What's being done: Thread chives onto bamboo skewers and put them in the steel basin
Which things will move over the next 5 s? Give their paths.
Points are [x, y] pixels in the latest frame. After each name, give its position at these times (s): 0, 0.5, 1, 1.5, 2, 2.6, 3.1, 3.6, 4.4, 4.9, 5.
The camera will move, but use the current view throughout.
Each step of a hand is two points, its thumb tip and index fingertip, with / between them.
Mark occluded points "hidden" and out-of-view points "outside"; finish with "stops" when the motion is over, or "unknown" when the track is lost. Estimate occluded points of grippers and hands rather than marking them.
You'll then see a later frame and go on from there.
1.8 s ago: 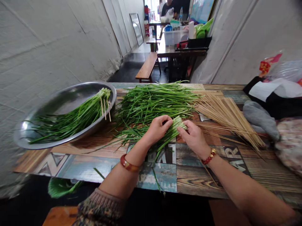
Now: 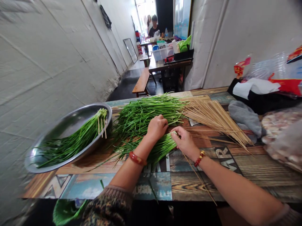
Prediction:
bunch of chives on a skewer: [163, 148] [162, 149] [162, 150] [162, 149] [162, 150] [162, 150] [158, 145] [153, 144] [155, 145] [155, 146] [153, 146]
bamboo skewer: [194, 171] [195, 169] [192, 167] [192, 167] [192, 168] [191, 169] [182, 150] [170, 138] stops
single chive stalk: [153, 131] [159, 133] [159, 135] [160, 135] [161, 136] [161, 137] hidden hidden hidden hidden hidden
left hand: [167, 126]/[167, 127] [164, 130]/[166, 132] [165, 132]/[167, 134] [165, 132]/[168, 135] [165, 133]/[167, 135] [166, 134]/[168, 137] [161, 131]/[161, 133] [161, 131]/[164, 132] [163, 131]/[164, 136] [164, 132]/[166, 135] [165, 137]/[166, 135]
right hand: [172, 133]/[171, 134] [170, 134]/[168, 134] [170, 135]/[169, 134] [170, 135]/[169, 134] [172, 135]/[170, 128] [171, 134]/[171, 132] [176, 128]/[172, 129] [171, 137]/[171, 142] [172, 136]/[174, 143] stops

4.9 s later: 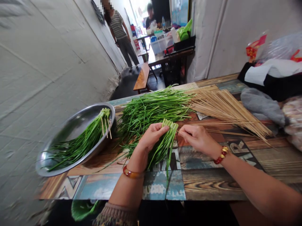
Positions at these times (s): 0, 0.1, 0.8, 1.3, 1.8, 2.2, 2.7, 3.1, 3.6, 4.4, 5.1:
bunch of chives on a skewer: [163, 143] [161, 144] [162, 147] [162, 144] [164, 146] [163, 145] [163, 146] [164, 144] [165, 144] [167, 147] [168, 147]
bamboo skewer: [178, 132] [178, 132] [178, 134] [177, 134] [178, 135] [178, 134] [178, 135] [178, 134] [180, 135] [199, 150] [202, 156]
left hand: [172, 129]/[173, 132] [173, 134]/[174, 131] [174, 137]/[174, 137] [166, 126]/[166, 132] [168, 128]/[167, 135] [172, 131]/[174, 133] [173, 133]/[174, 135] [167, 127]/[167, 133] [170, 129]/[169, 135] [174, 130]/[170, 137] [177, 131]/[173, 138]
right hand: [181, 132]/[184, 140] [180, 133]/[182, 141] [178, 136]/[180, 144] [179, 135]/[181, 142] [178, 136]/[182, 145] [178, 137]/[181, 143] [178, 136]/[181, 144] [178, 136]/[182, 144] [179, 137]/[183, 144] [175, 135]/[180, 137] [175, 133]/[181, 136]

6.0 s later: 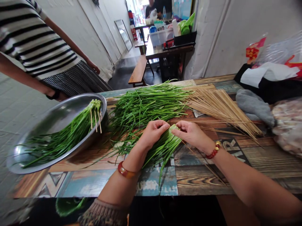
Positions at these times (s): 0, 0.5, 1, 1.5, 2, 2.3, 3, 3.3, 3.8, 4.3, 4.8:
bunch of chives on a skewer: [164, 146] [164, 146] [165, 147] [167, 148] [159, 141] [157, 139] [157, 141] stops
bamboo skewer: [198, 157] [198, 159] [200, 160] [202, 163] [179, 131] [173, 130] [174, 130] [173, 130] [174, 133] stops
left hand: [172, 125]/[168, 132] [172, 126]/[168, 133] [172, 127]/[170, 134] [174, 128]/[170, 135] [168, 125]/[169, 125] [167, 124]/[167, 128] [167, 122]/[169, 130] [170, 131]/[169, 128] [171, 133]/[170, 132] [170, 131]/[170, 131] [166, 125]/[164, 129]
right hand: [172, 131]/[175, 134] [172, 133]/[176, 136] [173, 132]/[177, 136] [174, 131]/[176, 135] [174, 132]/[178, 139] [174, 132]/[175, 138] [175, 134]/[177, 141] [176, 133]/[178, 141] [175, 134]/[175, 142] [174, 135]/[177, 144] [175, 135]/[178, 144]

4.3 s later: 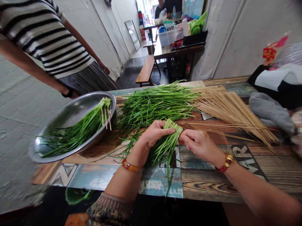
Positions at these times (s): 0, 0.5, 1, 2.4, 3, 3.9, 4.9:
bunch of chives on a skewer: [165, 144] [165, 143] [165, 142] [169, 148] [170, 146] [170, 145] [172, 148]
bamboo skewer: [182, 134] [183, 134] [184, 134] [202, 168] [201, 168] [201, 168] [202, 163]
single chive stalk: hidden hidden hidden hidden [163, 121] [164, 123] [165, 129]
left hand: [178, 132]/[178, 132] [174, 126]/[171, 130] [173, 125]/[168, 131] [164, 126]/[166, 128] [166, 122]/[170, 117] [168, 122]/[172, 120] [176, 126]/[178, 126]
right hand: [182, 137]/[184, 146] [183, 136]/[186, 146] [181, 136]/[182, 142] [181, 133]/[182, 134] [182, 129]/[182, 131] [181, 130]/[179, 128] [182, 131]/[177, 127]

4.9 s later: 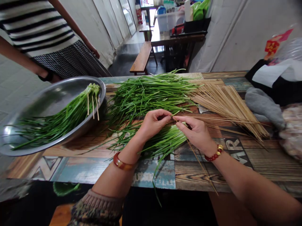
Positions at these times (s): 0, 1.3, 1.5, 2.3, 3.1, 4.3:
left hand: [172, 118]/[173, 118] [171, 118]/[173, 120] [172, 119]/[175, 121] [164, 116]/[167, 113] [160, 109]/[161, 107] [167, 113]/[169, 113]
right hand: [177, 124]/[172, 119] [178, 124]/[176, 114] [177, 124]/[177, 117] [176, 123]/[177, 123] [177, 124]/[176, 124] [177, 122]/[174, 118]

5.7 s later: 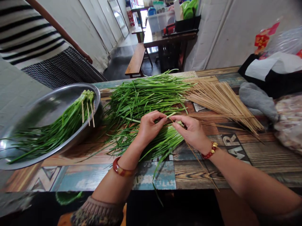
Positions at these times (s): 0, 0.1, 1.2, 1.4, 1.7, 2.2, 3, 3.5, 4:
left hand: [167, 119]/[168, 120] [168, 119]/[169, 121] [170, 124]/[173, 126] [167, 120]/[171, 120] [146, 108]/[150, 107] [161, 119]/[167, 117] [156, 116]/[158, 117] [163, 115]/[166, 113] [162, 117]/[167, 117]
right hand: [174, 123]/[168, 120] [174, 124]/[169, 120] [175, 123]/[176, 120] [175, 122]/[175, 117] [174, 123]/[174, 121] [173, 124]/[173, 123] [173, 124]/[172, 123] [173, 123]/[172, 122] [173, 123]/[170, 120]

